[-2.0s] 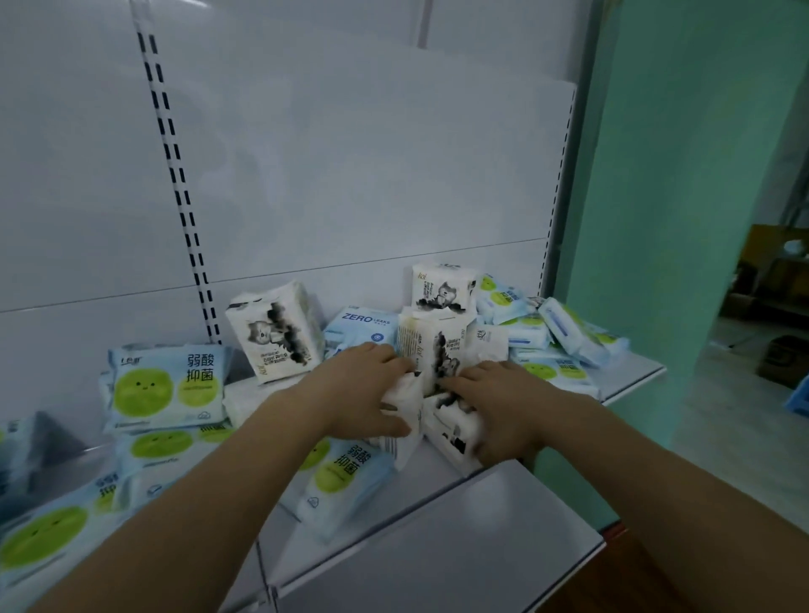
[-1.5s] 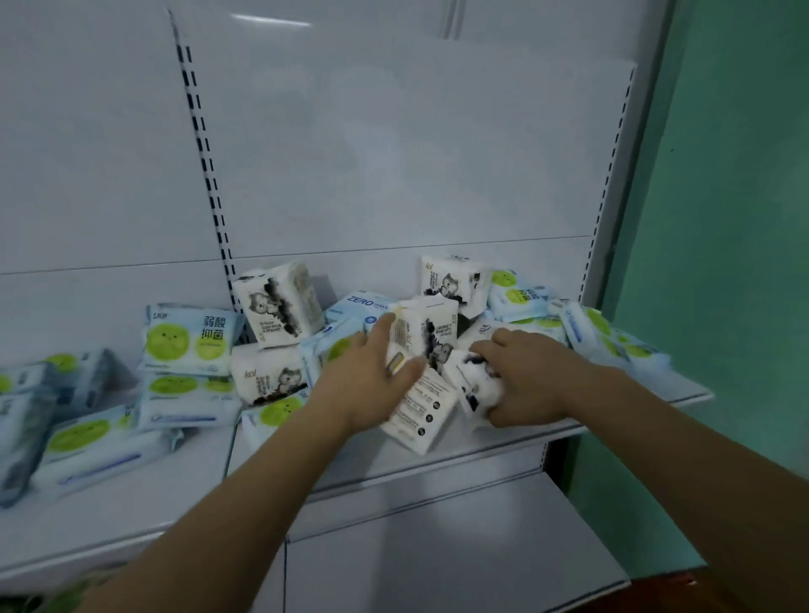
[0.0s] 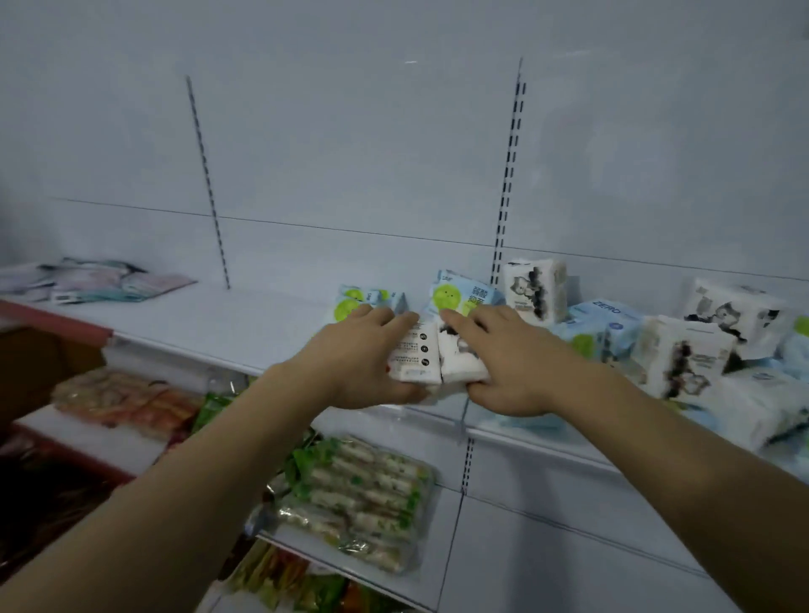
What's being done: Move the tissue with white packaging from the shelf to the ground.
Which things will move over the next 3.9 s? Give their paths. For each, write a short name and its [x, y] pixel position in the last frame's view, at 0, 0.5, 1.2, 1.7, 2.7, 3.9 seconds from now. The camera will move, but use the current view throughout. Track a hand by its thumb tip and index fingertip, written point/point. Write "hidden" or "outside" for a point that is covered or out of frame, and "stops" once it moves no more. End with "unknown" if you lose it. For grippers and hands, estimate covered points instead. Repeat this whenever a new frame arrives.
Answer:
white tissue pack: [413, 353] [8, 404] outside outside outside outside
white tissue pack: [460, 355] [77, 396] outside outside outside outside
left hand: [427, 388]/[417, 307] [51, 431]/[49, 347] outside outside outside outside
right hand: [460, 378]/[441, 297] [93, 422]/[56, 341] outside outside outside outside

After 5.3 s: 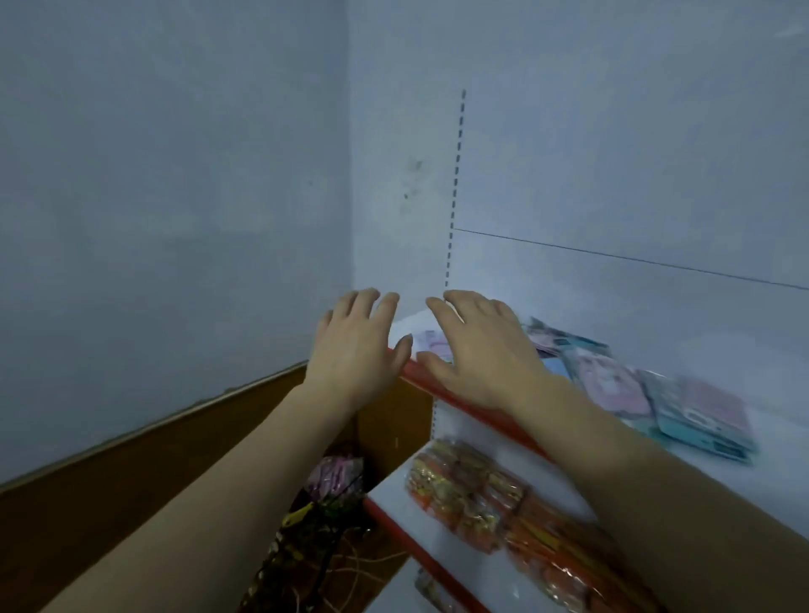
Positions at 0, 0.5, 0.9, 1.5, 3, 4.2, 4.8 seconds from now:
left hand: [408, 329]/[392, 288] outside unknown
right hand: [418, 340]/[430, 295] outside unknown

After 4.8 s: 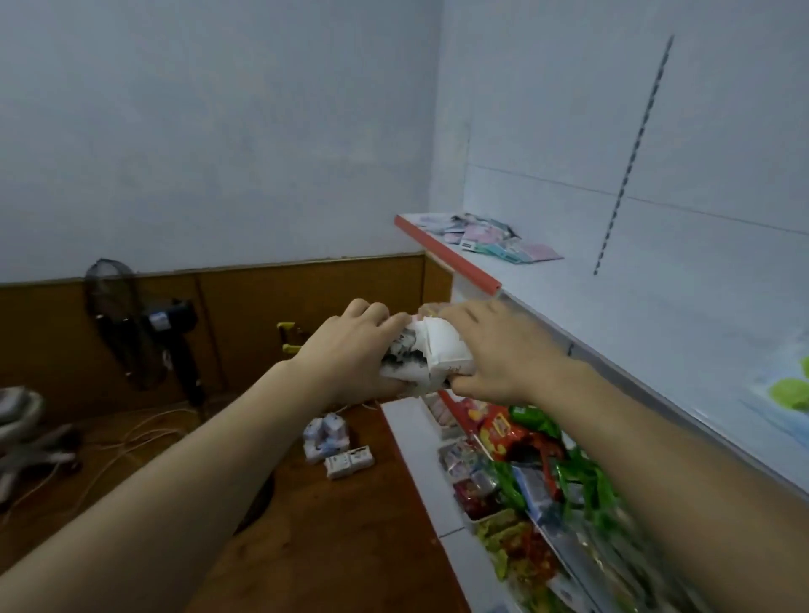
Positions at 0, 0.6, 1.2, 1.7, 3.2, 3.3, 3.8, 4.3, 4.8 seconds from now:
white tissue pack: [403, 355] [348, 325] [331, 337] [344, 414] [335, 407] [335, 407] hidden hidden hidden
white tissue pack: [445, 350] [367, 322] [345, 336] [354, 411] [348, 404] [348, 404] hidden hidden hidden
left hand: [422, 382]/[417, 308] [358, 339]/[347, 303] [336, 352]/[332, 332] [346, 431]/[344, 415] [336, 400]/[328, 391] [333, 378]/[327, 369] [331, 261]/[322, 253] [341, 186]/[332, 175] [384, 153]/[381, 140]
right hand: [442, 381]/[435, 310] [369, 334]/[360, 300] [348, 349]/[344, 330] [361, 425]/[353, 412] [346, 398]/[347, 387] [342, 376]/[344, 366] [335, 262]/[337, 250] [346, 188]/[351, 172] [391, 163]/[404, 144]

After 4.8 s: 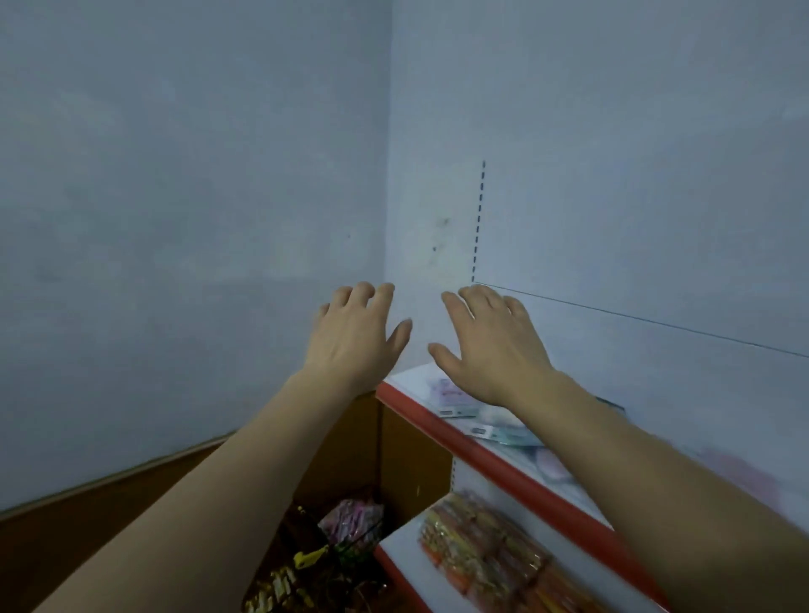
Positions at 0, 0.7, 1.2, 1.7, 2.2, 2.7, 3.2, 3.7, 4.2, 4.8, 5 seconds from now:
left hand: [408, 313]/[388, 279] outside unknown

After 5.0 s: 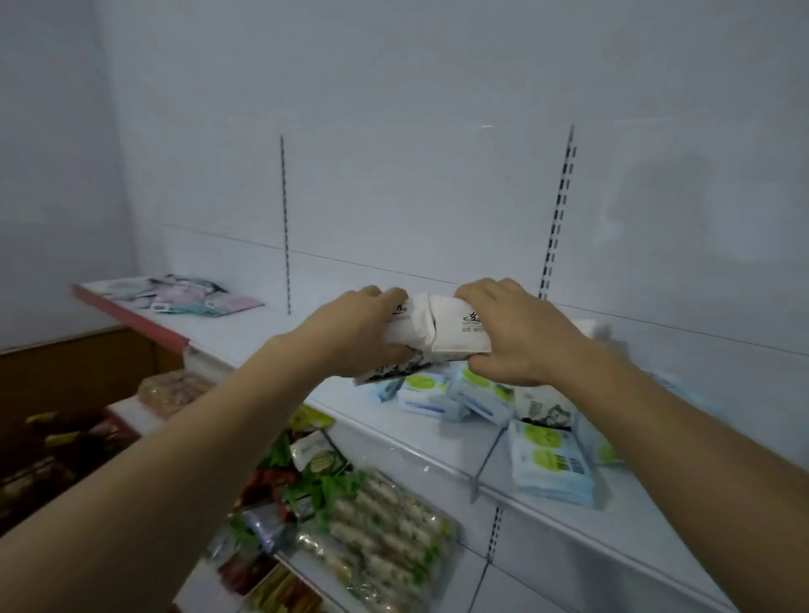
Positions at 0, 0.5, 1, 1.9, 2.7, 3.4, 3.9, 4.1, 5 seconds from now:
white tissue pack: [398, 336] [89, 379] outside outside outside outside outside outside hidden
white tissue pack: [458, 326] [145, 360] outside outside outside outside outside outside hidden
left hand: [414, 351]/[405, 302] [111, 395]/[102, 349] outside outside outside outside outside outside outside
right hand: [467, 355]/[455, 296] [156, 382]/[134, 329] outside outside outside outside outside outside outside

